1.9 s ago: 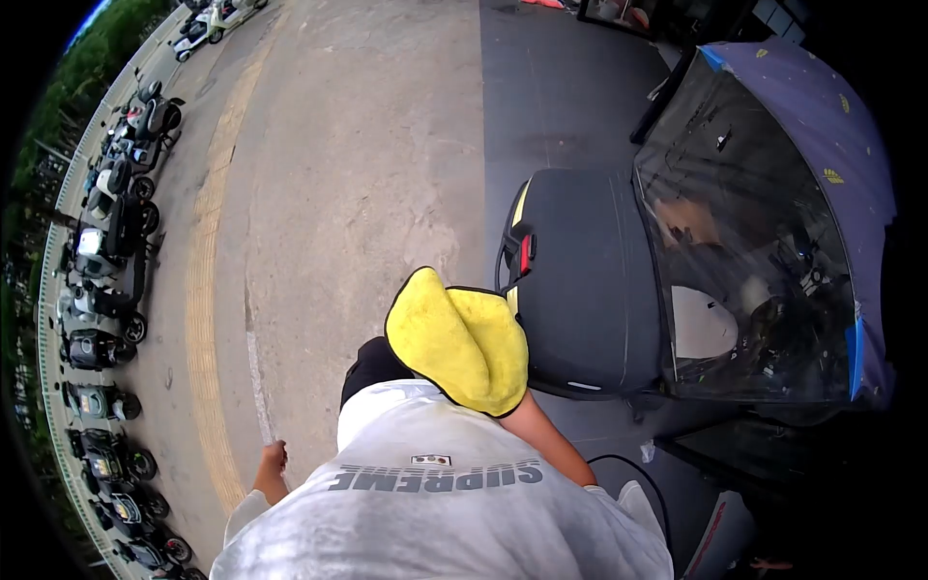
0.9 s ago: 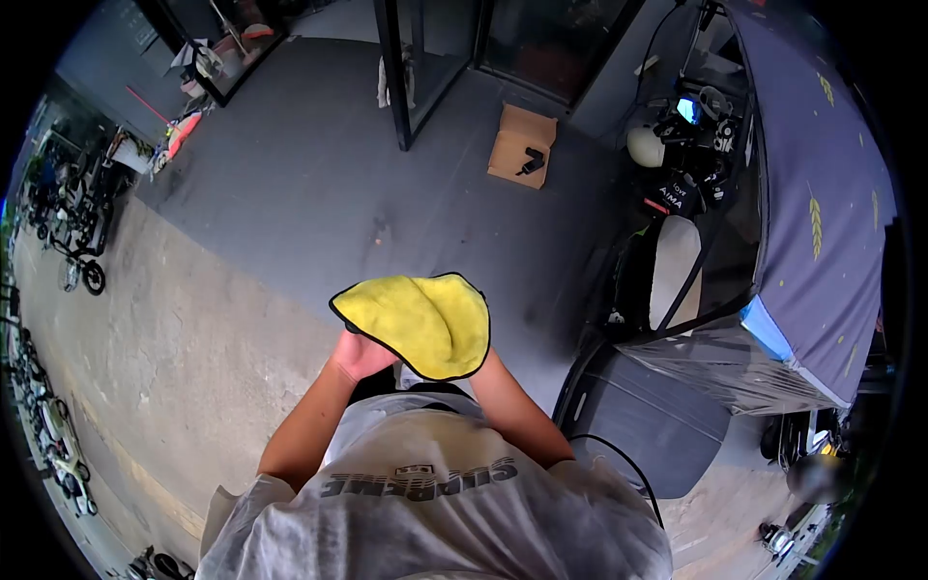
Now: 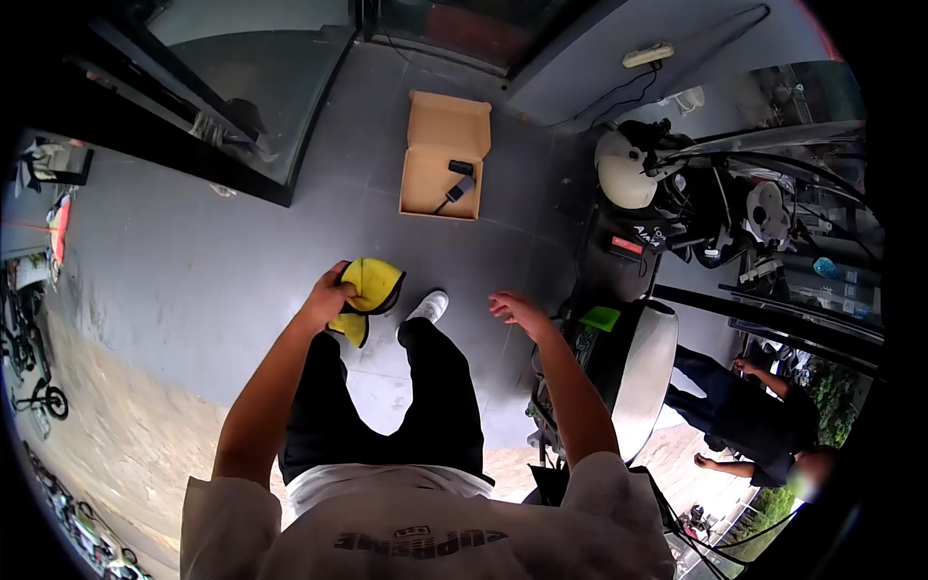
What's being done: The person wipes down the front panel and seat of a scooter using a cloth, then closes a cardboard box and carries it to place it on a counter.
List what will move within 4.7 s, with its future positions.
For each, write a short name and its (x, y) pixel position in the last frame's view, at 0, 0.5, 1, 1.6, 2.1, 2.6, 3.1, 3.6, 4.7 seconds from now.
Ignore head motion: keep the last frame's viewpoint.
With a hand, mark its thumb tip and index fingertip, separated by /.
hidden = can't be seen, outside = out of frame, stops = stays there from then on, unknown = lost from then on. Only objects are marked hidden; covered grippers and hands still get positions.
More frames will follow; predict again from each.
yellow and gray microfiber cloth: (364, 296) (362, 171) (399, 152) (389, 182) (377, 231) (369, 245) (390, 214) (381, 184) (129, 530)
brown cardboard box: (444, 162) (444, 162) (442, 161) (448, 189) (437, 206) (433, 214) (438, 206) (448, 178) (120, 451)
left hand: (352, 289)/(358, 268) (379, 154)/(371, 155) (408, 138)/(411, 136) (403, 164)/(407, 167) (406, 224)/(392, 228) (399, 233)/(385, 233) (411, 195)/(401, 195) (408, 158)/(407, 161) (84, 497)/(89, 461)
right hand: (495, 296)/(489, 300) (510, 169)/(506, 174) (488, 144)/(479, 144) (495, 168)/(484, 170) (473, 211)/(481, 220) (468, 216)/(475, 223) (472, 212)/(474, 218) (509, 192)/(506, 200) outside/(178, 564)

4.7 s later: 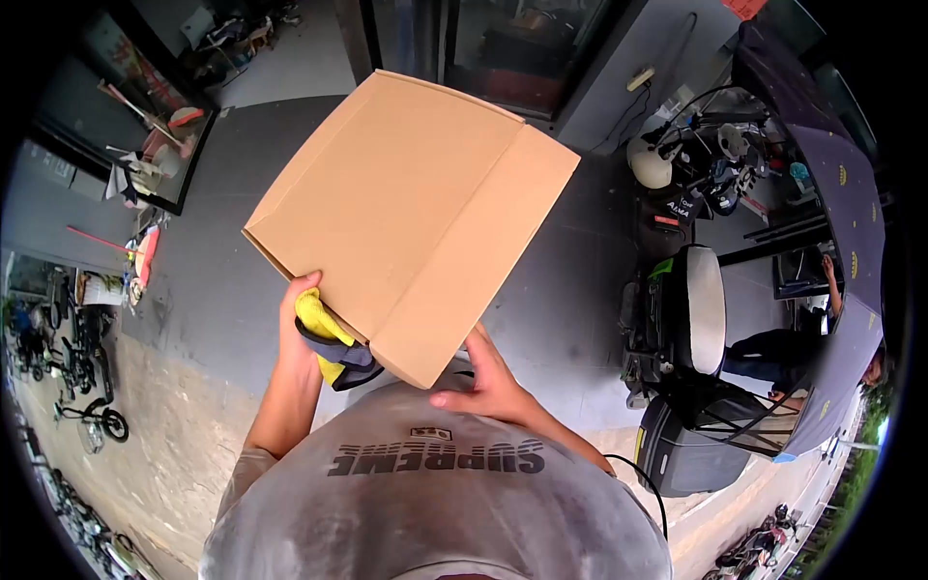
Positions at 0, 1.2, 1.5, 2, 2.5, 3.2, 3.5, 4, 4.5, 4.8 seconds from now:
yellow and gray microfiber cloth: (334, 342) (145, 152) (170, 84) (183, 30) outside outside outside outside outside outside
brown cardboard box: (406, 220) (153, 66) outside (240, 12) outside outside outside outside outside outside
left hand: (313, 269)/(330, 252) (130, 116)/(146, 106) (166, 54)/(184, 46) (200, 17)/(212, 20) outside outside outside outside outside outside
right hand: (437, 377)/(443, 307) (136, 115)/(141, 109) (157, 51)/(172, 41) outside outside outside outside outside outside outside

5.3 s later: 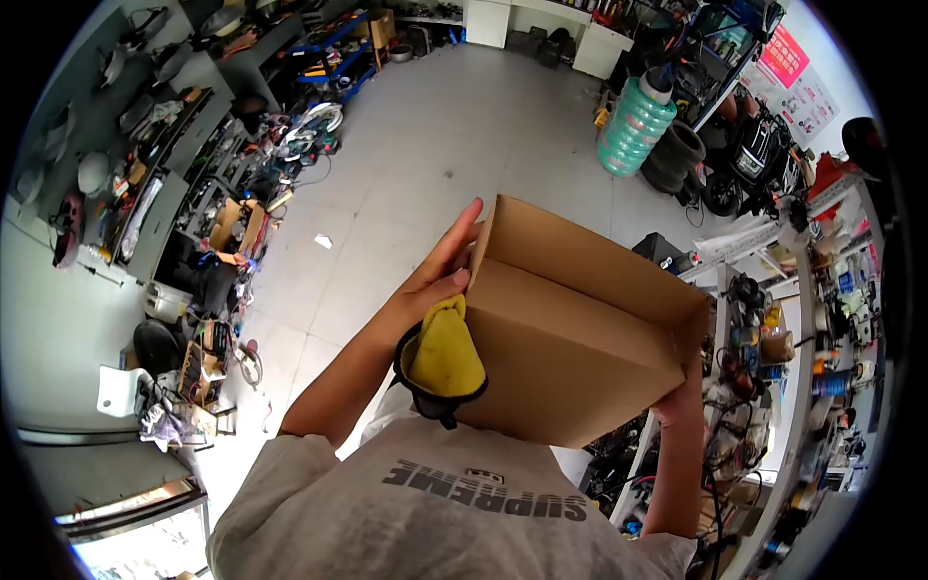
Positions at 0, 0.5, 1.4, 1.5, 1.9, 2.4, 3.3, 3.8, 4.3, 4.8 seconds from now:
yellow and gray microfiber cloth: (441, 361) (492, 152) (561, 63) (552, 62) (537, 28) (550, 9) (549, 16) (525, 19) (500, 13) outside
brown cardboard box: (577, 331) (575, 176) (620, 90) (610, 84) (586, 47) (587, 28) (581, 24) (546, 12) (531, 9) outside
left hand: (471, 276)/(478, 209) (522, 121)/(513, 96) (577, 42)/(563, 44) (564, 42)/(555, 42) (551, 15)/(540, 14) (558, 1)/(550, 1) (544, 5)/(545, 6) (508, 6)/(502, 13) (491, 9)/(487, 10) outside
right hand: (694, 332)/(662, 319) (674, 215)/(651, 208) (680, 105)/(662, 104) (667, 94)/(649, 94) (642, 55)/(628, 59) (633, 37)/(621, 42) (602, 17)/(595, 19) (568, 6)/(564, 6) outside outside

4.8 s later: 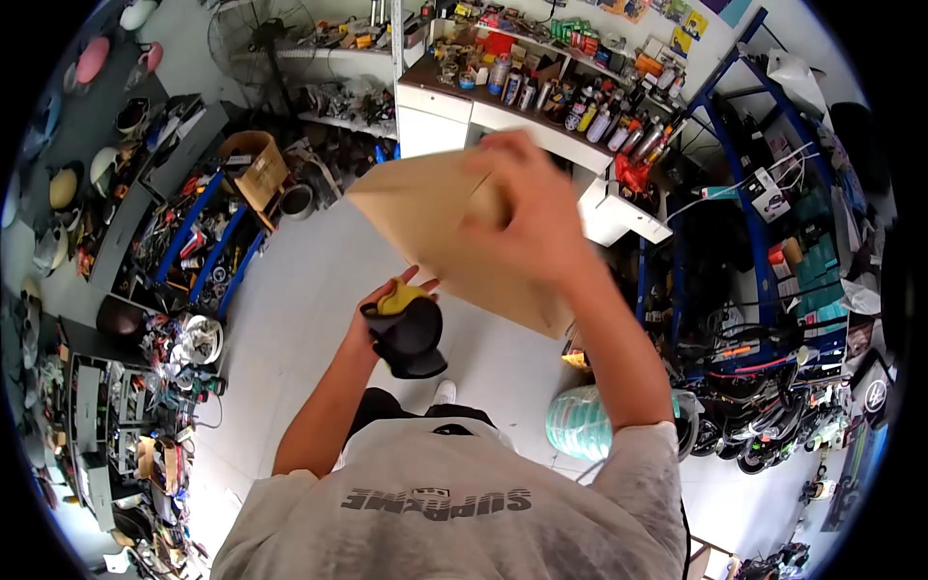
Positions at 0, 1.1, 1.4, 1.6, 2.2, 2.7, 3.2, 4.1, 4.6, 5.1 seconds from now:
yellow and gray microfiber cloth: (405, 331) hidden hidden hidden (407, 265) (440, 211) (415, 194) (388, 203) (393, 227) (401, 177)
brown cardboard box: (461, 235) (469, 206) (474, 229) (497, 198) (416, 187) (435, 143) (428, 145) (411, 189) stops
left hand: (388, 286)/(415, 273) (381, 190)/(392, 201) (404, 194)/(412, 209) (408, 199)/(416, 214) (376, 215)/(381, 234) (416, 175)/(416, 196) (400, 170)/(406, 185) (382, 188)/(386, 194) (386, 221)/(386, 215) (375, 174)/(384, 176)
right hand: (476, 233)/(475, 177) (522, 247)/(502, 221) (590, 178)/(585, 168) (568, 179)/(556, 186) (457, 149)/(446, 166) (455, 115)/(449, 134) (469, 137)/(468, 147) (434, 199)/(432, 203) (450, 203)/(450, 207) (440, 160)/(436, 168)

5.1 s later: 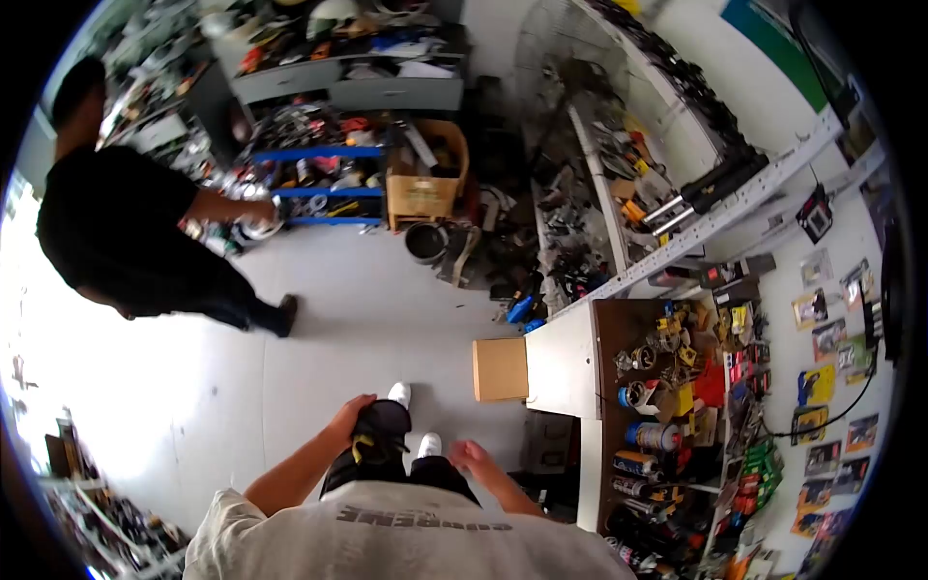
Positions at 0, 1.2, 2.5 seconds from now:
yellow and gray microfiber cloth: (380, 431) (112, 511) hidden
left hand: (372, 396)/(379, 405) (110, 527)/(114, 524) unknown
right hand: (453, 453)/(448, 445) (85, 472)/(93, 486) unknown

